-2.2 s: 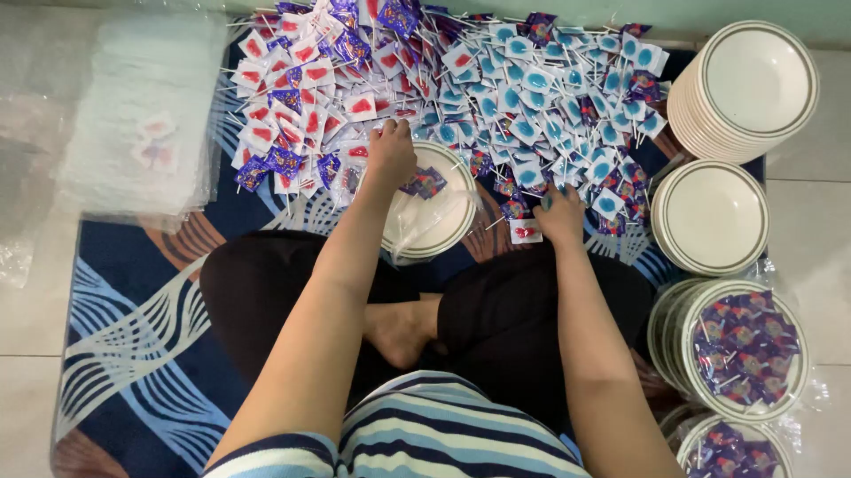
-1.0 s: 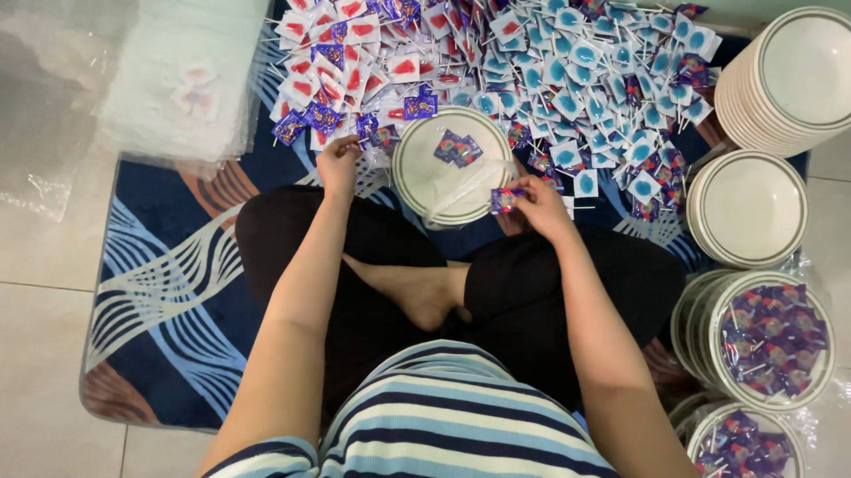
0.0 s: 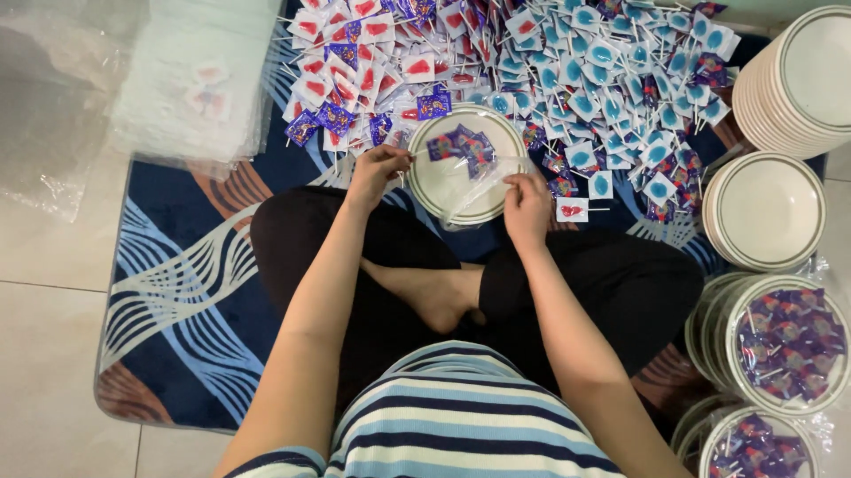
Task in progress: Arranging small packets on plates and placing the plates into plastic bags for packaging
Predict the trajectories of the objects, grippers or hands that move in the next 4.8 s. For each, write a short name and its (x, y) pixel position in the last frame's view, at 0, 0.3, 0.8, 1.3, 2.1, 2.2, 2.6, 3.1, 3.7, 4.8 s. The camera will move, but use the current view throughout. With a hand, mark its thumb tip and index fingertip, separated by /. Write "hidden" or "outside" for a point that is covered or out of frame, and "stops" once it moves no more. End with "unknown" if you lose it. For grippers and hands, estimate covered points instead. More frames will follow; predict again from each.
blue lollipop in purple packet: (440, 147) (481, 192) (504, 194) (494, 187) hidden hidden hidden hidden hidden hidden
left hand: (411, 161)/(409, 153) (452, 188)/(452, 177) (420, 159)/(419, 149) (463, 117)/(471, 102) (471, 108)/(476, 100) (471, 105)/(474, 105) (477, 110)/(479, 107) (478, 99)/(475, 80) (477, 115)/(472, 100) (484, 134)/(481, 117)
right hand: (513, 188)/(506, 182) (493, 194)/(509, 183) (505, 195)/(508, 187) (485, 196)/(500, 185) (569, 185)/(573, 176) (568, 182)/(571, 175) (564, 185)/(567, 177) (575, 182)/(578, 169) (566, 176)/(564, 160) (563, 178)/(564, 160)

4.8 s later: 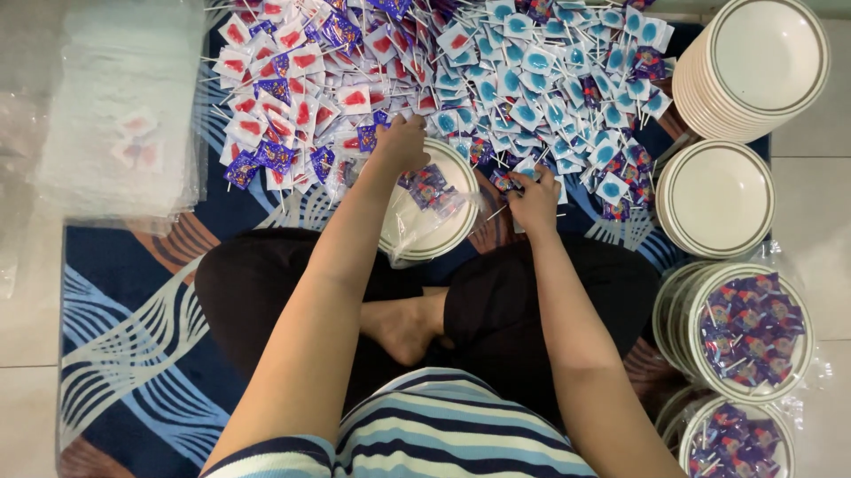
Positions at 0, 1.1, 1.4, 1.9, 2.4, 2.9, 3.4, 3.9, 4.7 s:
blue lollipop in purple packet: (528, 169) (528, 169) (528, 169) (532, 179) (477, 236) (426, 217) hidden hidden hidden
blue lollipop in purple packet: (444, 122) (444, 122) (444, 122) (439, 123) (354, 159) (339, 190) (367, 199) (427, 230) (422, 211)
left hand: (427, 158)/(423, 140) (429, 152)/(428, 135) (448, 140)/(442, 129) (433, 130)/(431, 121) (344, 165)/(335, 152) (330, 190)/(327, 178) (353, 202)/(349, 194) (338, 195)/(338, 188) (353, 207)/(353, 195)
right hand: (512, 193)/(511, 174) (511, 193)/(511, 175) (518, 188)/(516, 173) (526, 181)/(525, 172) (482, 231)/(485, 220) (422, 221)/(427, 215) (433, 230)/(429, 212) (450, 244)/(453, 236) (420, 223)/(431, 225)

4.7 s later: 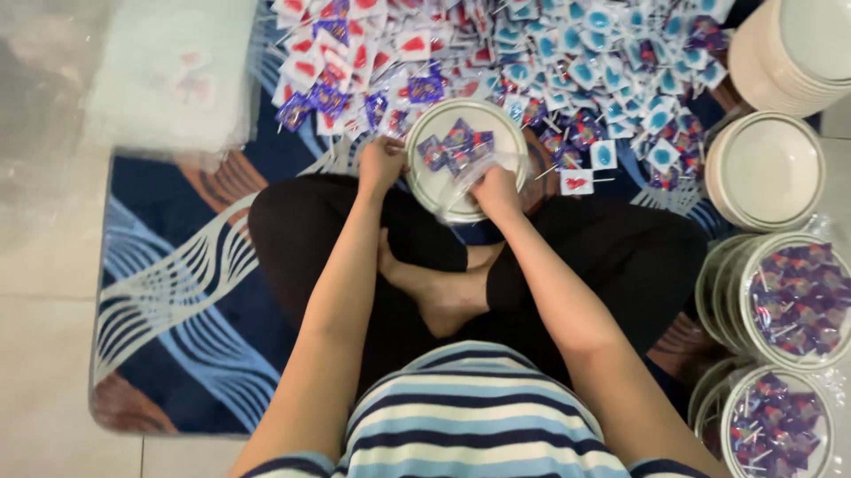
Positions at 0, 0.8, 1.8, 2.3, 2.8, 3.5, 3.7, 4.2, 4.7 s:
blue lollipop in purple packet: hidden hidden hidden (636, 122) (648, 119) (582, 146) (506, 183) (484, 196) (479, 193)
blue lollipop in purple packet: hidden hidden hidden hidden hidden (459, 78) (424, 105) (397, 129) (407, 130)
left hand: (404, 158)/(403, 147) (526, 62)/(530, 48) (553, 140)/(572, 99) (550, 96)/(560, 87) (547, 93)/(547, 68) (465, 82)/(468, 76) (425, 103)/(421, 98) (391, 127)/(374, 110) (398, 127)/(390, 120)
right hand: (470, 179)/(479, 183) (643, 123)/(670, 101) (590, 147)/(594, 109) (622, 119)/(632, 131) (656, 110)/(666, 113) (602, 147)/(610, 143) (546, 188)/(544, 178) (512, 201)/(514, 199) (480, 181)/(478, 175)

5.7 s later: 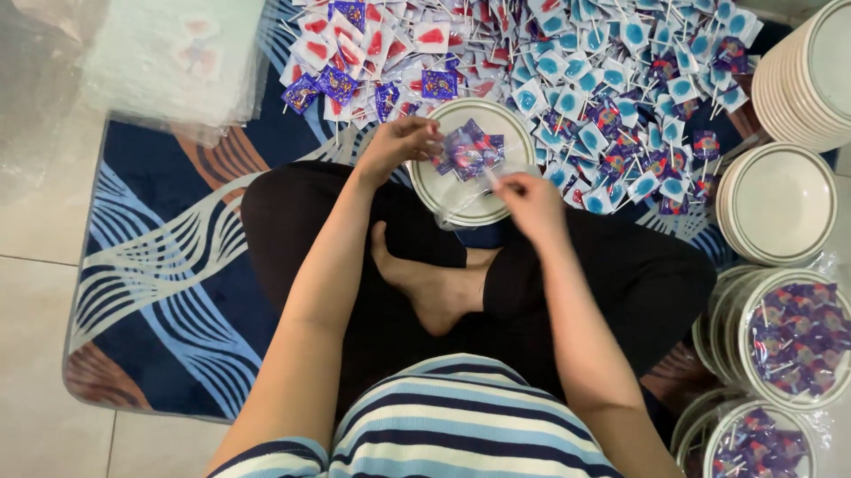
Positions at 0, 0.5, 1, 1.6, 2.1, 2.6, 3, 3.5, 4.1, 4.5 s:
blue lollipop in purple packet: (467, 154) (494, 188) (556, 177) hidden hidden hidden hidden hidden hidden hidden
blue lollipop in purple packet: hidden hidden hidden hidden (636, 139) (628, 114) (513, 210) (491, 172) hidden hidden
blue lollipop in purple packet: hidden hidden hidden hidden (523, 79) (417, 120) (398, 119) (420, 126) (444, 148) (505, 210)
left hand: (438, 132)/(438, 126) (418, 121)/(419, 113) (436, 110)/(443, 100) (524, 94)/(518, 86) (515, 79)/(509, 74) (413, 119)/(406, 114) (391, 121)/(386, 118) (412, 132)/(405, 123) (429, 143)/(424, 137) (398, 124)/(400, 123)
right hand: (495, 184)/(497, 182) (497, 187)/(500, 189) (557, 192)/(556, 192) (590, 162)/(600, 154) (613, 166)/(612, 163) (619, 139)/(624, 143) (537, 229)/(533, 227) (500, 175)/(503, 177) (479, 163)/(478, 157) (540, 222)/(539, 219)

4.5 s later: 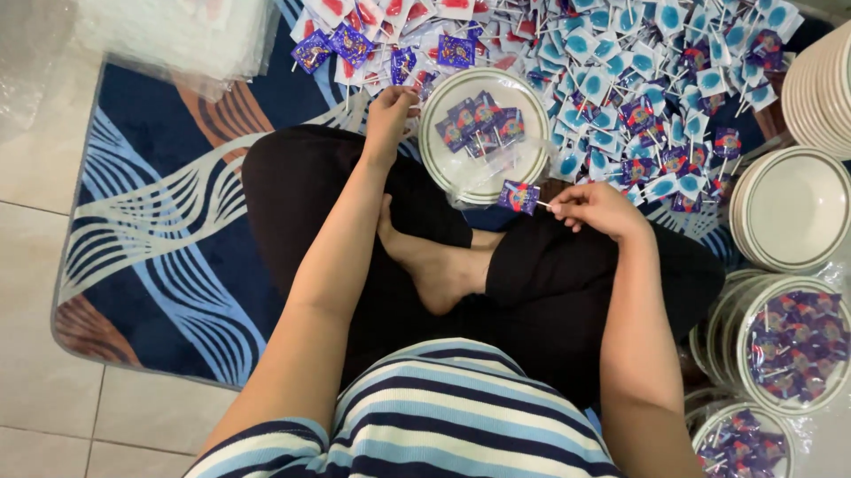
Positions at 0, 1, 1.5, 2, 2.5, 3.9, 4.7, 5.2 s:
blue lollipop in purple packet: hidden hidden hidden (646, 141) (648, 154) (565, 172) (520, 177) (495, 169)
blue lollipop in purple packet: hidden hidden hidden hidden (528, 66) (420, 65) (433, 72) (434, 71)
left hand: (414, 96)/(416, 95) (426, 92)/(428, 87) (549, 81)/(550, 66) (558, 65)/(563, 66) (504, 63)/(507, 65) (412, 99)/(422, 97) (418, 100)/(423, 97) (422, 97)/(427, 97)
right hand: (554, 212)/(552, 208) (626, 162)/(627, 157) (599, 145)/(618, 115) (637, 139)/(639, 143) (651, 136)/(652, 139) (569, 172)/(573, 142) (554, 202)/(552, 195) (517, 184)/(515, 186)

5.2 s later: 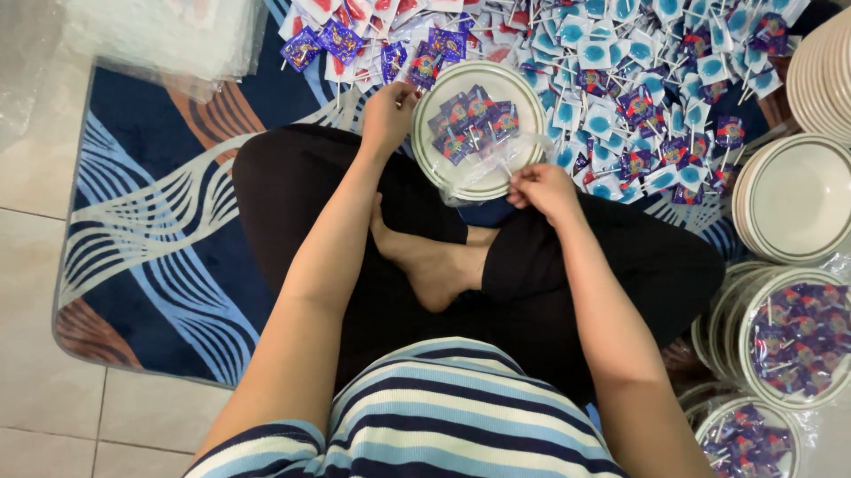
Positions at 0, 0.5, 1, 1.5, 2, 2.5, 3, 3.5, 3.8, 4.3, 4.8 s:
blue lollipop in purple packet: (424, 66) (469, 92) (502, 104) (503, 180) (492, 157) hidden hidden hidden hidden hidden hidden
blue lollipop in purple packet: hidden hidden hidden hidden hidden (640, 103) (640, 103) (623, 102) (554, 160) (500, 170) (487, 149)
blue lollipop in purple packet: hidden hidden hidden hidden hidden hidden hidden (526, 52) (432, 65) (409, 83) (419, 90)
left hand: (412, 94)/(417, 94) (437, 114)/(436, 109) (447, 120)/(445, 117) (418, 91)/(418, 92) (413, 90)/(420, 94) (444, 83)/(448, 83) (522, 76)/(520, 59) (514, 36)/(519, 43) (414, 56)/(407, 51) (388, 72)/(382, 74) (406, 74)/(400, 68)
right hand: (511, 181)/(510, 182) (530, 144)/(532, 152) (497, 100)/(501, 121) (515, 188)/(506, 182) (499, 173)/(501, 153) (634, 149)/(629, 136) (620, 137)/(616, 131) (629, 117)/(645, 99) (574, 184)/(566, 183) (506, 171)/(505, 177) (487, 169)/(488, 167)

